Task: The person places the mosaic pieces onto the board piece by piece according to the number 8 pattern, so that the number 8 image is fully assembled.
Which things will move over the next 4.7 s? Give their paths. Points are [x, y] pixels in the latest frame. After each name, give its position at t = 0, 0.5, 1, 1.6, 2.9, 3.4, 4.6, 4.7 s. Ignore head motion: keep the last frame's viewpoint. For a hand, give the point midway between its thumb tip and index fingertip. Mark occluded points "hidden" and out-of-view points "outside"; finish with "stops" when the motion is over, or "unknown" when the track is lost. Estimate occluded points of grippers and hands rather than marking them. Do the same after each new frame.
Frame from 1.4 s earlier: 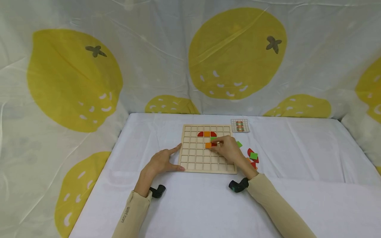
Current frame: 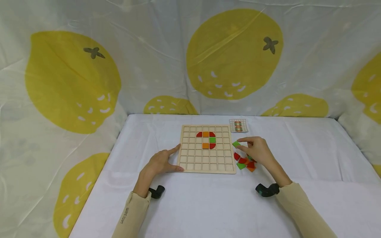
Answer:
green square tile: [236, 144] [236, 144] [237, 144] [236, 144] [236, 146] [221, 141] [201, 140] [201, 141]
right hand: [233, 146] [239, 147] [236, 147] [235, 147] [235, 147] [219, 143] [197, 140] [197, 140]

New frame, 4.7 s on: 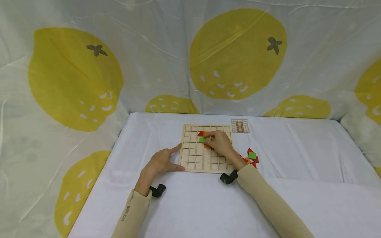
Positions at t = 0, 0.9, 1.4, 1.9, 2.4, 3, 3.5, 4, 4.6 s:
red quarter-circle tile: [238, 156] [238, 156] [238, 156] [238, 156] [238, 156] [238, 152] [231, 148] [207, 146] [201, 145]
right hand: [199, 140] [198, 139] [224, 143] [239, 154] [235, 158] [237, 155] [228, 150] [205, 147] [198, 146]

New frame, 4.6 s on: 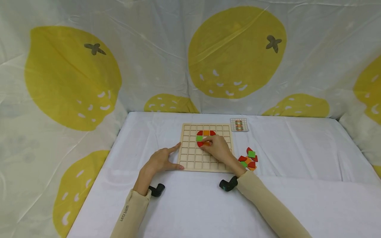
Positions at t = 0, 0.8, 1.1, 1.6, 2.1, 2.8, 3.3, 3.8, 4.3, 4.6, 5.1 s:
red quarter-circle tile: [242, 159] [242, 159] [242, 159] [242, 159] [242, 159] [242, 159] [241, 157] [239, 155] [238, 154] stops
right hand: [197, 145] [197, 144] [204, 145] [235, 150] [246, 152] [246, 151] [239, 158] [234, 157] [234, 156] stops

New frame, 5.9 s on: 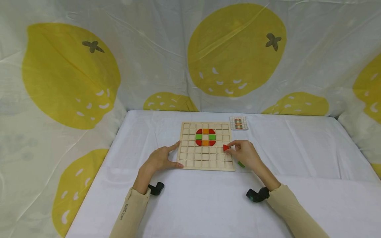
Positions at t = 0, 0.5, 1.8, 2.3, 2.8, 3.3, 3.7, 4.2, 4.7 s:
red quarter-circle tile: [226, 148] [213, 149] stops
green square tile: [250, 154] [250, 154] [252, 153] [247, 154] [238, 153] [216, 156] stops
right hand: [223, 150] [209, 151] [244, 153] [246, 155] [236, 156] [213, 158] [212, 158] [211, 157] [234, 155]

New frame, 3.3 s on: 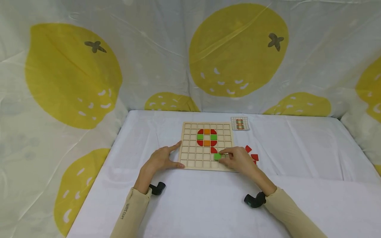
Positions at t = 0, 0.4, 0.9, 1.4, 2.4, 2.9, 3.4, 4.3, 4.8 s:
red quarter-circle tile: [248, 149] [248, 149] [248, 149] [248, 149] [240, 148] [241, 153] [240, 153] [239, 154] [219, 163]
right hand: [214, 158] [213, 158] [212, 158] [235, 156] [239, 151] [237, 154] [235, 155] [236, 157] [215, 166]

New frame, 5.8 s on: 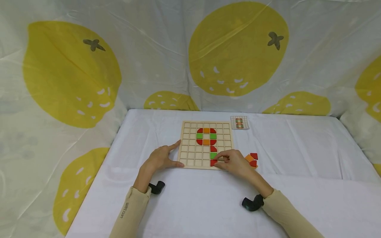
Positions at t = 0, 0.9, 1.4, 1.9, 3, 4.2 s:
orange square tile: [249, 158] [248, 158] [245, 156] [243, 154] [207, 149] [206, 149]
right hand: [211, 164] [244, 159] [242, 158] [242, 157] [204, 149] [246, 158]

